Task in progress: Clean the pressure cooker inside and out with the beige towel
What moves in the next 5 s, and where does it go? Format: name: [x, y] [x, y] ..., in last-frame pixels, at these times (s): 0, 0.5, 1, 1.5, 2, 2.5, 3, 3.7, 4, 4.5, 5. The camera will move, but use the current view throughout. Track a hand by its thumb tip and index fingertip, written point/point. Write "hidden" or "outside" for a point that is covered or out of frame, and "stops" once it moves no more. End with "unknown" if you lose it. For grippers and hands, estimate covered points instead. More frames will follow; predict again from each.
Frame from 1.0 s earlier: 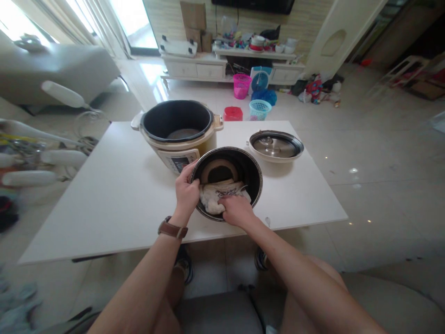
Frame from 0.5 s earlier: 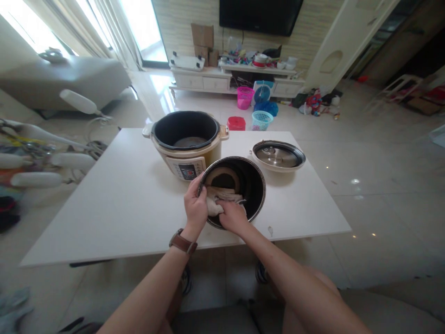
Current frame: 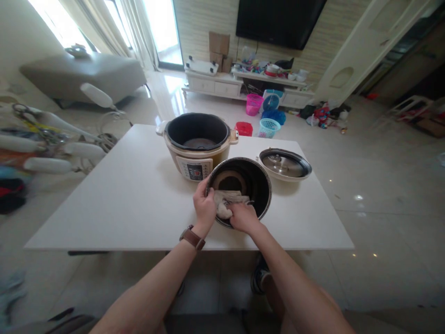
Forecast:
black inner pot: [238, 191] [250, 197] [243, 194] [244, 198] [237, 192] [248, 195] [239, 195] [239, 195] [237, 193] [248, 194] [238, 195]
beige towel: [228, 202] [230, 199] [229, 204] [232, 205] [229, 204] [228, 199] [226, 205] [220, 197] [227, 205] [230, 200] [228, 205]
left hand: [213, 188]/[215, 176] [223, 191]/[226, 179] [215, 189]/[216, 182] [217, 187]/[224, 176] [212, 185]/[215, 176] [220, 190]/[223, 180] [212, 188]/[212, 176] [212, 187]/[216, 178] [211, 185]/[214, 177] [221, 189]/[224, 182] [213, 188]/[216, 176]
right hand: [234, 216]/[226, 213] [231, 209]/[222, 206] [233, 218]/[221, 209] [234, 216]/[224, 209] [235, 216]/[227, 214] [229, 211]/[219, 207] [233, 221]/[225, 217] [220, 209]/[211, 203] [234, 218]/[226, 215] [230, 213]/[222, 207] [232, 219]/[226, 218]

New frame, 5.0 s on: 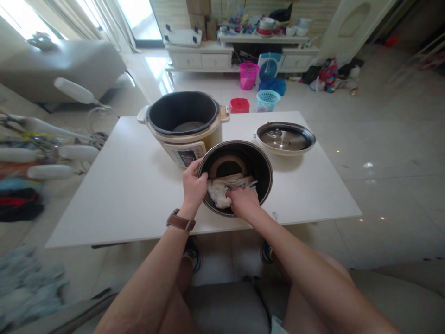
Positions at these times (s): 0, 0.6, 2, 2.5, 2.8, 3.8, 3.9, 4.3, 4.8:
black inner pot: [235, 177] [239, 177] [236, 179] [237, 176] [236, 174] [236, 173] [238, 174] [245, 176] [246, 177]
left hand: [207, 173]/[209, 160] [209, 172]/[211, 162] [208, 170]/[210, 160] [207, 172]/[209, 161] [208, 170]/[209, 161] [207, 170]/[208, 162] [209, 171]/[211, 162] [214, 174]/[215, 166] [216, 175]/[216, 166]
right hand: [233, 202]/[227, 201] [226, 199]/[216, 194] [231, 202]/[226, 200] [223, 198]/[214, 193] [235, 198]/[229, 196] [231, 197]/[220, 196] [236, 197]/[228, 195] [231, 194]/[218, 190] [235, 198]/[225, 192]

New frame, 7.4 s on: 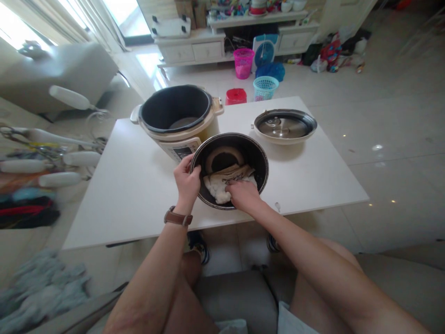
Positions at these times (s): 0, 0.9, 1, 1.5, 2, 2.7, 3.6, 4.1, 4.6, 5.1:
black inner pot: [229, 170] [234, 166] [235, 166] [246, 168] [232, 170] [230, 168] [249, 170] [246, 168] [231, 172] [233, 171]
beige towel: [225, 183] [225, 180] [231, 180] [227, 176] [226, 182] [216, 178] [237, 180] [230, 176] [224, 184] [226, 185]
left hand: [200, 165]/[201, 154] [203, 166]/[204, 159] [204, 166]/[205, 159] [215, 171]/[215, 162] [203, 169]/[199, 153] [202, 168]/[201, 156] [219, 172]/[219, 159] [215, 170]/[217, 162] [200, 168]/[195, 160] [205, 165]/[206, 153]
right hand: [232, 195]/[228, 196] [234, 192]/[227, 192] [239, 191]/[235, 191] [232, 189]/[222, 186] [234, 194]/[229, 194] [221, 192]/[212, 188] [240, 190]/[231, 185] [234, 190]/[225, 188] [232, 195]/[226, 195] [235, 195]/[228, 193]

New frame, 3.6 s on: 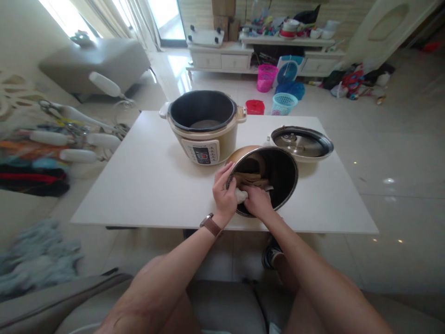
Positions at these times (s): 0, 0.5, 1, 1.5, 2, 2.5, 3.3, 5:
black inner pot: [263, 180] [259, 177] [243, 178] [246, 178] [251, 175] [258, 181] [255, 178] [252, 176]
beige towel: [245, 187] [240, 183] [232, 189] [234, 190] [232, 179] [240, 189] [240, 188] [235, 186]
left hand: [233, 176]/[236, 164] [228, 174]/[232, 167] [214, 169]/[211, 161] [220, 167]/[223, 156] [223, 173]/[224, 162] [228, 175]/[232, 162] [226, 176]/[228, 166] [221, 170]/[220, 166]
right hand: [247, 198]/[238, 191] [242, 197]/[233, 193] [238, 201]/[232, 200] [241, 202]/[235, 198] [232, 193]/[224, 190] [245, 196]/[237, 193] [246, 198]/[239, 195] [240, 199]/[231, 195]

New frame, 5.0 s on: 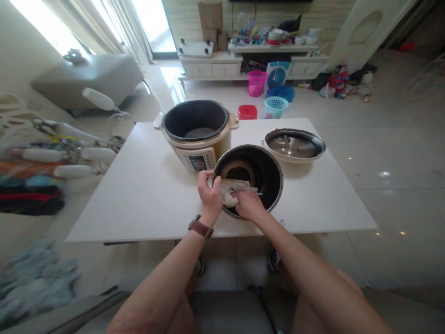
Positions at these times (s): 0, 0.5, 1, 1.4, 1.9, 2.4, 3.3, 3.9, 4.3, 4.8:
black inner pot: [248, 181] [243, 186] [253, 185] [250, 182] [251, 183] [240, 185] [247, 182] [252, 184] [243, 187] [248, 187]
left hand: [217, 177]/[217, 174] [214, 175]/[217, 165] [224, 180]/[226, 171] [219, 179]/[221, 171] [218, 180]/[220, 175] [212, 174]/[216, 166] [219, 179]/[220, 170] [223, 182]/[225, 174] [221, 176]/[218, 163] [221, 176]/[225, 168]
right hand: [239, 204]/[230, 201] [238, 208]/[231, 205] [234, 198]/[224, 194] [246, 203]/[240, 201] [236, 204]/[228, 200] [233, 208]/[228, 205] [243, 203]/[238, 202] [243, 203]/[237, 203] [239, 201]/[237, 203] [234, 203]/[229, 200]

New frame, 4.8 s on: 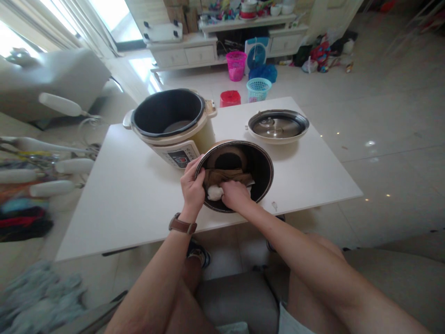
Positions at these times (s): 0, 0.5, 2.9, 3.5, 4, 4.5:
black inner pot: [234, 175] [233, 168] [233, 170] [225, 171] [228, 175] [228, 175]
beige towel: [223, 184] [223, 179] hidden [244, 154] [251, 142] [242, 147]
left hand: [205, 168]/[207, 159] [203, 167]/[205, 160] [206, 169]/[205, 162] [204, 172]/[203, 167] [216, 172]/[222, 175] [215, 158]/[229, 154]
right hand: [225, 193]/[220, 191] [232, 187]/[226, 183] unknown

